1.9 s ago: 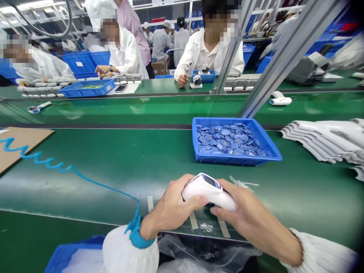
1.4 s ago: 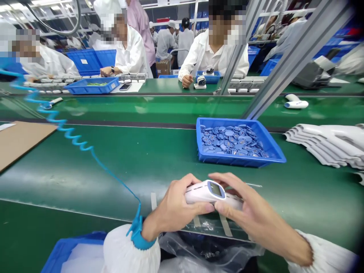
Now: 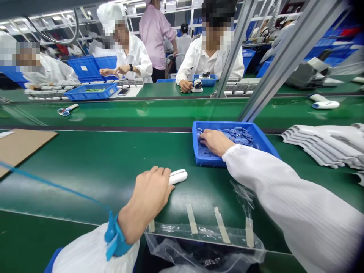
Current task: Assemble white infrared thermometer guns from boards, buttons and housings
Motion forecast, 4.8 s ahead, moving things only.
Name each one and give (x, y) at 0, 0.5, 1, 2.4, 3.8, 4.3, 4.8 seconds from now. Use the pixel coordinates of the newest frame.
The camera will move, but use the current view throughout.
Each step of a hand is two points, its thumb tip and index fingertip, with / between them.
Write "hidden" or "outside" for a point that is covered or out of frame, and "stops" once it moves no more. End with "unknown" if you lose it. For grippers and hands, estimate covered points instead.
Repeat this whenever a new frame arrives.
white infrared thermometer gun: (176, 177) (189, 169) (199, 175) (204, 190) (220, 82) stops
small stack of white housing shells: hidden hidden hidden hidden outside outside (322, 176)
small blue end cap: hidden (206, 158) (211, 174) (226, 206) hidden hidden hidden
left hand: (168, 183)/(167, 178) (194, 177)/(189, 175) (204, 184)/(195, 184) (184, 171)/(184, 180) (159, 135)/(157, 136) unknown
right hand: (202, 142)/(199, 142) (209, 157)/(202, 152) (205, 179)/(200, 169) (205, 182)/(209, 208) (239, 204)/(229, 199) outside (328, 190)/(342, 188)

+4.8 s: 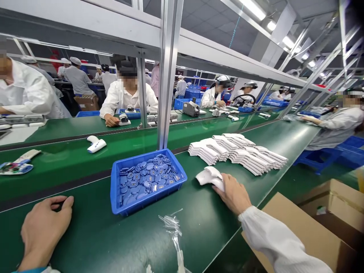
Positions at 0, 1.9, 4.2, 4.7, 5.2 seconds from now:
thermometer body with circuit board: (18, 164) (19, 219) outside outside outside
small stack of white housing shells: (210, 177) (204, 194) stops
white housing shell: hidden hidden (206, 215) outside outside
left hand: (72, 197)/(67, 201) (71, 205)/(75, 199) (113, 259)/(121, 251) outside/(126, 267) outside
right hand: (217, 186)/(221, 180) (173, 218)/(170, 204) (208, 238)/(208, 220) outside/(137, 256) (82, 267)/outside

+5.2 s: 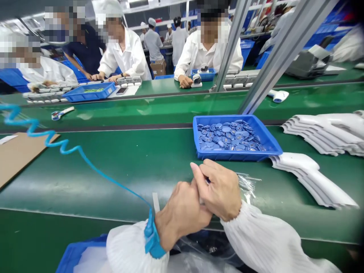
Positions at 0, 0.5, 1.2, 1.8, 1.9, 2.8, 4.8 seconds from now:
thermometer body with circuit board: (203, 191) (193, 197) (163, 168) (189, 162) (190, 161) (210, 189) (233, 108)
thermometer body with circuit board: (61, 114) (61, 114) (61, 114) (61, 114) (61, 114) (61, 114) (127, 92)
white housing shell: (207, 195) (195, 195) (164, 169) (188, 165) (188, 165) (208, 194) hidden
left hand: (206, 202)/(208, 199) (203, 201)/(197, 196) (173, 169)/(168, 168) (192, 167)/(188, 164) (192, 167)/(189, 165) (194, 166)/(188, 187) (132, 96)/(131, 97)
right hand: (194, 168)/(204, 190) (195, 162)/(203, 182) (212, 131)/(206, 131) (201, 155)/(193, 153) (201, 156)/(192, 153) (201, 198)/(208, 206) (191, 170)/(189, 171)

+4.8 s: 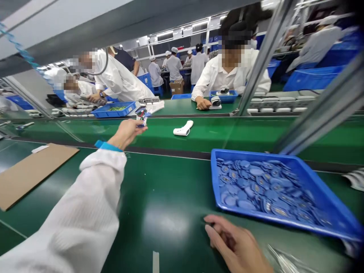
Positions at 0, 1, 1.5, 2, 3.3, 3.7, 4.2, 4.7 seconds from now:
left hand: (145, 120)/(144, 121) outside outside/(230, 269) (232, 267)/(238, 268) outside outside outside outside
right hand: (208, 230)/(204, 225) outside unknown

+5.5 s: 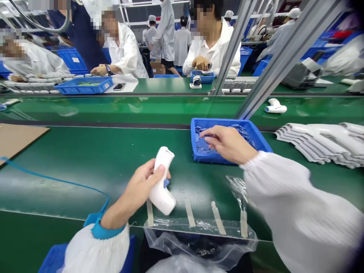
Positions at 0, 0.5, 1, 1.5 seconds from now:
thermometer body with circuit board: (162, 180) (192, 185) (199, 175) (200, 194)
white housing shell: (161, 180) (194, 184) (203, 178) (207, 196)
small blue end cap: hidden (207, 167) (217, 171) hidden
left hand: (169, 167)/(169, 171) (201, 183)/(200, 176) (204, 181)/(207, 169) (189, 168)/(183, 185)
right hand: (205, 139)/(199, 138) (208, 171)/(203, 163) (214, 178)/(207, 161) (200, 199)/(197, 194)

